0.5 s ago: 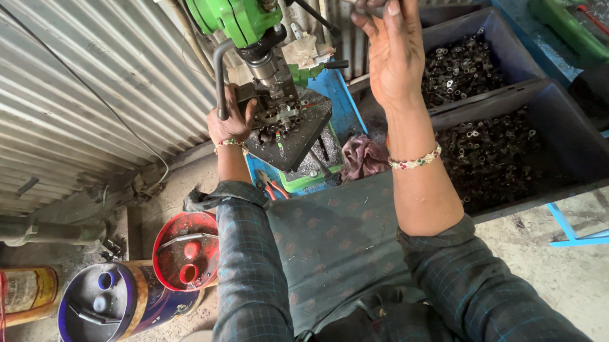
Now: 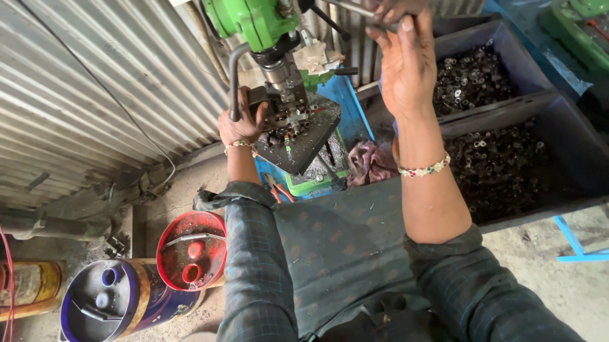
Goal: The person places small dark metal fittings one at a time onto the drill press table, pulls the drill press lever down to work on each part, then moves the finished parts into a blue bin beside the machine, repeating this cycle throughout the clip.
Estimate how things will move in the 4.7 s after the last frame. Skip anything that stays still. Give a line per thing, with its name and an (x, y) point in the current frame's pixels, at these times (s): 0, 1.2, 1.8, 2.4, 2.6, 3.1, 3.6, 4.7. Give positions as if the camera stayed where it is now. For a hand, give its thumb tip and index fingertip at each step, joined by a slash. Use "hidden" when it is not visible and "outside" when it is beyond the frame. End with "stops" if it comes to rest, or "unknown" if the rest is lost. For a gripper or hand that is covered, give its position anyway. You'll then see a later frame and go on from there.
drill press feed lever: (356, 9) (347, 23) (338, 42) stops
small dark metal fitting: (295, 119) (295, 119) (295, 119) (304, 126) (337, 124) hidden hidden hidden
small dark metal fitting: hidden hidden hidden hidden hidden hidden (312, 121) (304, 103)
left hand: (265, 104)/(247, 91) (261, 98)/(241, 87) (262, 108)/(226, 109) (264, 106)/(241, 117) (264, 107)/(243, 120) (263, 108)/(245, 122) (264, 107)/(246, 121) (267, 105)/(246, 116)
right hand: (406, 23)/(396, 20) (406, 44)/(395, 49) (305, 104)/(305, 89) (307, 130)/(306, 121) (348, 123)/(347, 117) (318, 127)/(313, 116) (310, 126)/(311, 117) (294, 98)/(301, 87)

